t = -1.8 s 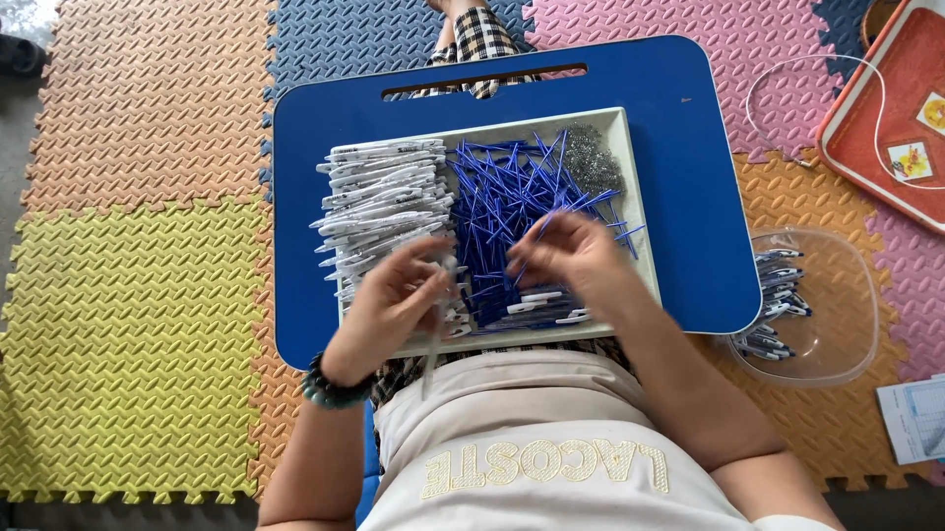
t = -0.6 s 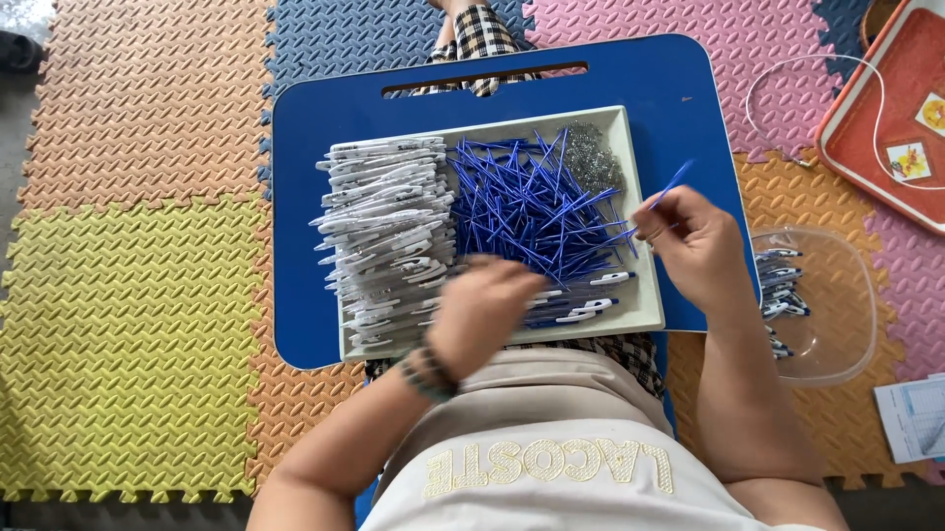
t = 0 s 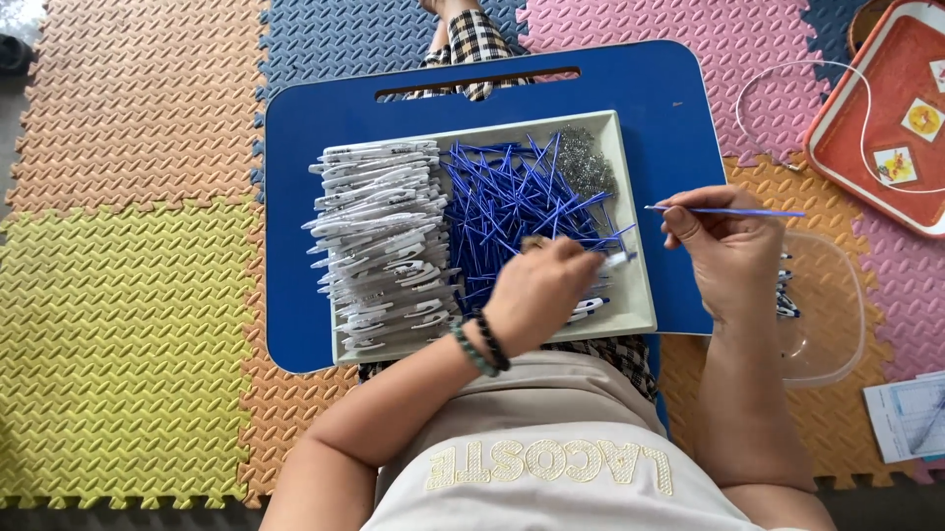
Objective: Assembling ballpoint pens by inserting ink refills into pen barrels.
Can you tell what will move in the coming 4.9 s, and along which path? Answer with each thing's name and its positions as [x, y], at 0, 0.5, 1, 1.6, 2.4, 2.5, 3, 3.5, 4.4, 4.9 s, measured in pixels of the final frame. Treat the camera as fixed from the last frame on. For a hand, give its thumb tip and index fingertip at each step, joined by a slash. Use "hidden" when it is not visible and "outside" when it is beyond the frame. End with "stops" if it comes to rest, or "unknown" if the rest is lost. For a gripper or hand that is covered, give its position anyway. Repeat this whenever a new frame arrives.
white and clear pen barrel: [594, 270] [510, 263] [507, 271] [503, 268] [496, 278] [497, 278] [496, 276] [496, 275] [488, 307] [464, 317]
blue ink refill: [725, 211] [579, 245] [569, 262] [541, 295] [566, 251] [560, 239] [563, 257] [557, 267] [576, 195] hidden
left hand: [594, 268]/[598, 255] [508, 262]/[502, 217] [504, 275]/[495, 229] [498, 269]/[488, 227] [492, 278]/[487, 235] [495, 278]/[490, 234] [493, 276]/[486, 229] [494, 278]/[482, 232] [490, 307]/[493, 262] [463, 296]/[468, 257]
right hand: [665, 215]/[680, 206] [531, 254]/[543, 244] [516, 259]/[535, 257] [507, 269]/[508, 271] [510, 258]/[525, 252] [512, 257]/[527, 249] [509, 264]/[522, 257] [503, 264]/[517, 261] [531, 189]/[523, 200] [499, 232]/[513, 184]

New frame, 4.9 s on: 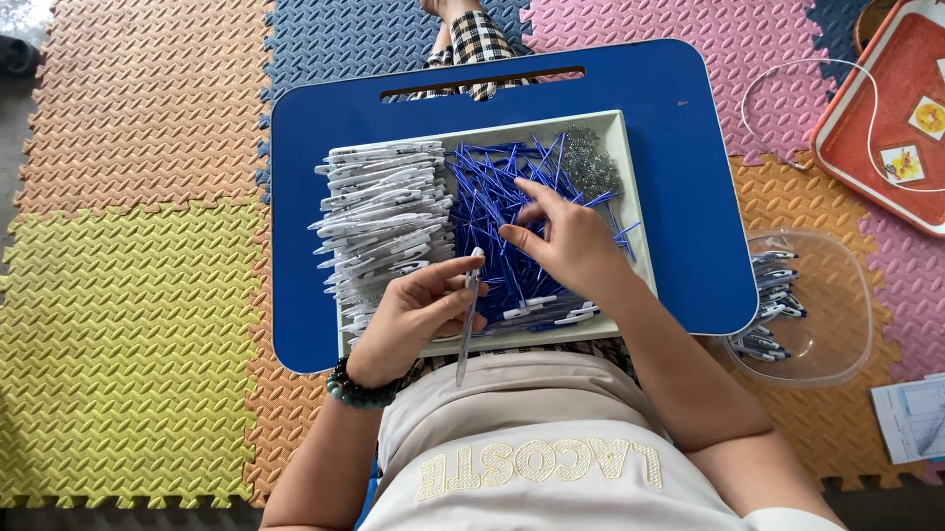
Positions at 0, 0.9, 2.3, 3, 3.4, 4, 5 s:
white and clear pen barrel: [468, 316] [428, 312] hidden hidden hidden hidden hidden
white and clear pen barrel: hidden hidden [559, 296] [562, 266] [523, 237] [501, 281] [500, 282]
blue ink refill: hidden [499, 253] [661, 148] [685, 179] [609, 215] [567, 276] [554, 297]
left hand: [467, 294]/[472, 256] [454, 270]/[466, 265] [516, 291]/[519, 293] [533, 265]/[545, 264] [506, 244]/[490, 205] [481, 246]/[490, 216] [486, 248]/[491, 222]
right hand: [503, 232]/[516, 183] [530, 222]/[498, 227] [650, 142]/[631, 153] [639, 184]/[646, 181] [560, 231]/[567, 225] [511, 279]/[523, 273] [509, 278]/[519, 281]

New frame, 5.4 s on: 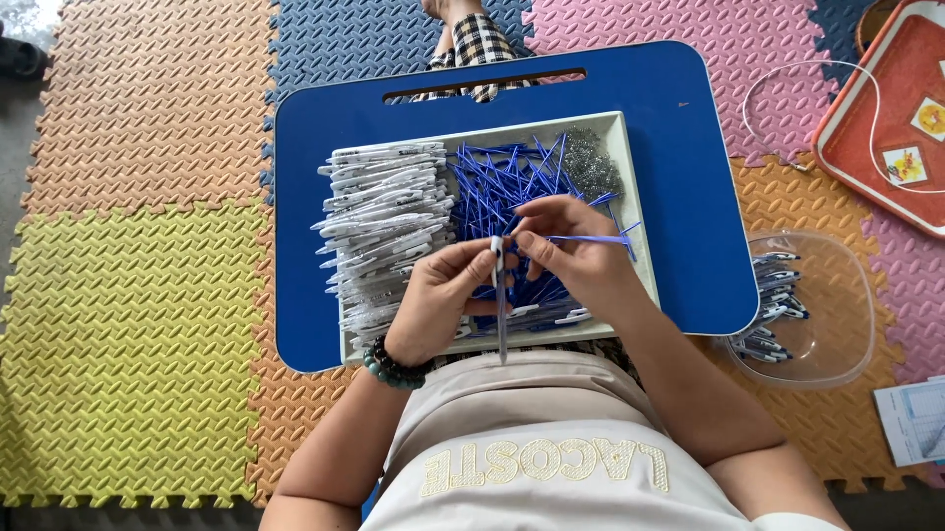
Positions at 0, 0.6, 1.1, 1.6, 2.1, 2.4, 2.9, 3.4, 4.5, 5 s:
white and clear pen barrel: [501, 296] [466, 322] [462, 313] [462, 335] [429, 270] hidden hidden hidden hidden hidden
white and clear pen barrel: hidden hidden hidden hidden [544, 309] [544, 309] [544, 309] hidden [478, 261] [483, 280]
blue ink refill: [576, 239] [617, 181] hidden hidden hidden hidden hidden hidden hidden hidden
blue ink refill: hidden hidden hidden [510, 256] [542, 223] [640, 150] [661, 146] [665, 165] [557, 226] [554, 255]
dark blue pen plunger: [511, 227] [555, 204] hidden hidden hidden hidden hidden hidden hidden hidden
left hand: [489, 252]/[502, 240] [476, 278]/[487, 258] [467, 256]/[481, 250] [478, 281]/[490, 274] [446, 271]/[452, 235] [406, 250]/[410, 245] [468, 259]/[477, 249] [541, 314]/[553, 315] [466, 240]/[454, 218] [491, 284]/[475, 228]
right hand: [521, 235]/[524, 218] [568, 172]/[563, 185] [516, 222]/[499, 246] [532, 217]/[518, 230] [553, 208]/[541, 213] [639, 145]/[630, 145] [667, 138]/[651, 142] [636, 170]/[646, 156] [532, 246]/[527, 246] [501, 270]/[515, 260]

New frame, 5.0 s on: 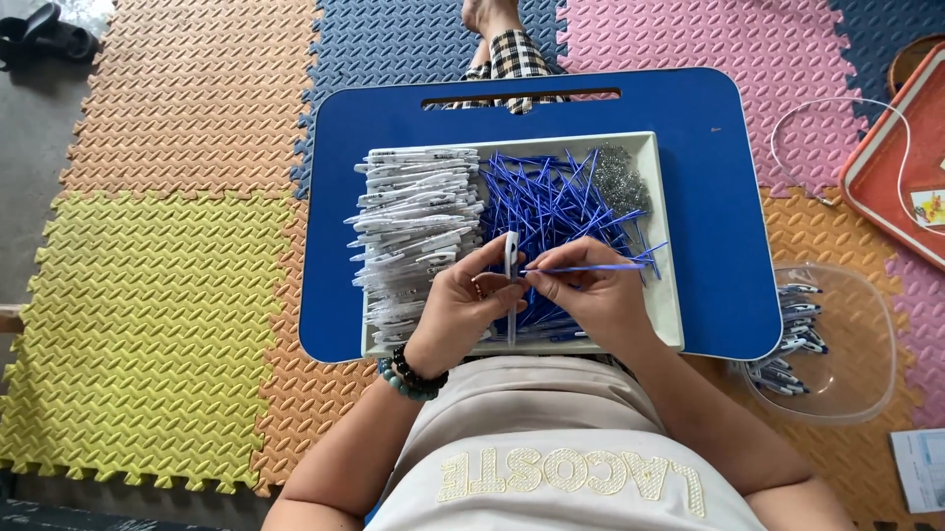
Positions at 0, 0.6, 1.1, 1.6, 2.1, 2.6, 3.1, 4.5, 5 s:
white and clear pen barrel: [511, 288] [517, 293] [526, 304] [520, 312] [504, 325] [508, 317] [489, 324] hidden hidden
white and clear pen barrel: hidden hidden hidden hidden hidden hidden hidden [583, 324] [564, 306]
blue ink refill: [585, 268] [579, 297] [606, 256] [619, 229] [663, 200] [566, 271] [593, 251] hidden hidden
blue ink refill: hidden hidden hidden hidden hidden hidden [550, 261] [644, 225] [658, 225]
dark blue pen plunger: hidden hidden [542, 240] [554, 248] [591, 223] hidden hidden hidden hidden
left hand: [517, 292]/[505, 235] [525, 299]/[510, 239] [535, 306]/[527, 251] [528, 316]/[534, 269] [513, 327]/[526, 280] [513, 300]/[532, 279] [499, 310]/[519, 280] [514, 271]/[525, 275] [583, 326]/[587, 330]
right hand: [530, 279]/[545, 270] [526, 289]/[538, 287] [549, 254]/[553, 235] [562, 228]/[558, 231] [616, 186]/[602, 191] [548, 256]/[527, 277] [576, 235]/[552, 244] [616, 206]/[609, 223] [624, 249]/[604, 242]

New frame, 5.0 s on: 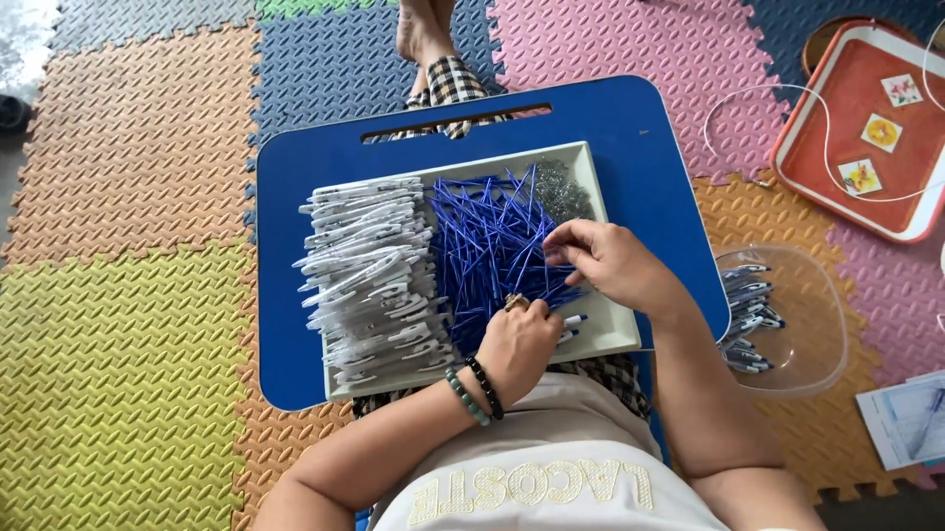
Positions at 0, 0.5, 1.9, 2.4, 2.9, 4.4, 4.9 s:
white and clear pen barrel: [515, 311] [489, 295] [488, 293] [491, 315] [482, 322] [466, 335] [437, 350]
blue ink refill: [592, 222] [602, 220] [535, 319] [558, 242] [564, 244] hidden hidden
left hand: [542, 327]/[546, 330] [490, 290]/[488, 250] [493, 296]/[479, 251] [494, 318]/[490, 274] [479, 327]/[487, 284] [470, 327]/[475, 284] [447, 333]/[461, 324]
right hand: [565, 249]/[547, 244] [548, 243]/[558, 238] [495, 291]/[499, 297] [498, 252]/[499, 255] [508, 249]/[504, 249] [509, 260]/[482, 271] [522, 251]/[499, 254]

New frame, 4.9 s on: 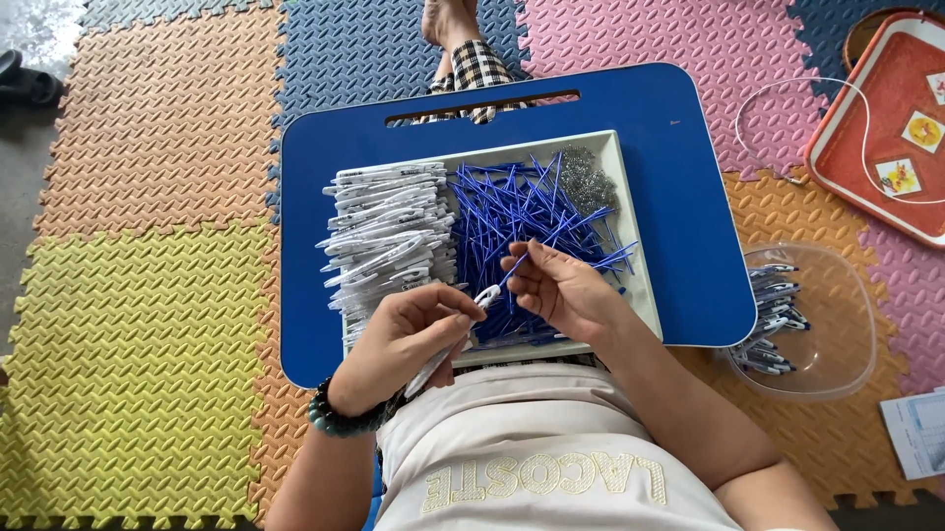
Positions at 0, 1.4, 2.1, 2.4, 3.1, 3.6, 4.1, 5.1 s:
white and clear pen barrel: [450, 342] [360, 257] hidden hidden hidden hidden hidden hidden
white and clear pen barrel: [543, 333] [543, 333] [543, 333] [543, 333] [550, 313] [508, 292] [506, 294] [507, 327]
blue ink refill: [529, 254] hidden [610, 149] [625, 152] [676, 216] [576, 281] [572, 291] [606, 215]
left hand: [461, 325]/[475, 316] [352, 266]/[358, 255] [370, 244]/[380, 236] [412, 250]/[423, 236] [552, 313]/[562, 305] [503, 297]/[503, 254] [505, 302]/[499, 257] [505, 330]/[512, 288]
right hand: [538, 242]/[514, 245] [463, 323]/[473, 323] [594, 186]/[607, 187] [605, 183]/[612, 178] [620, 219]/[632, 211] [523, 288]/[538, 281] [516, 288]/[530, 286] [551, 215]/[542, 216]

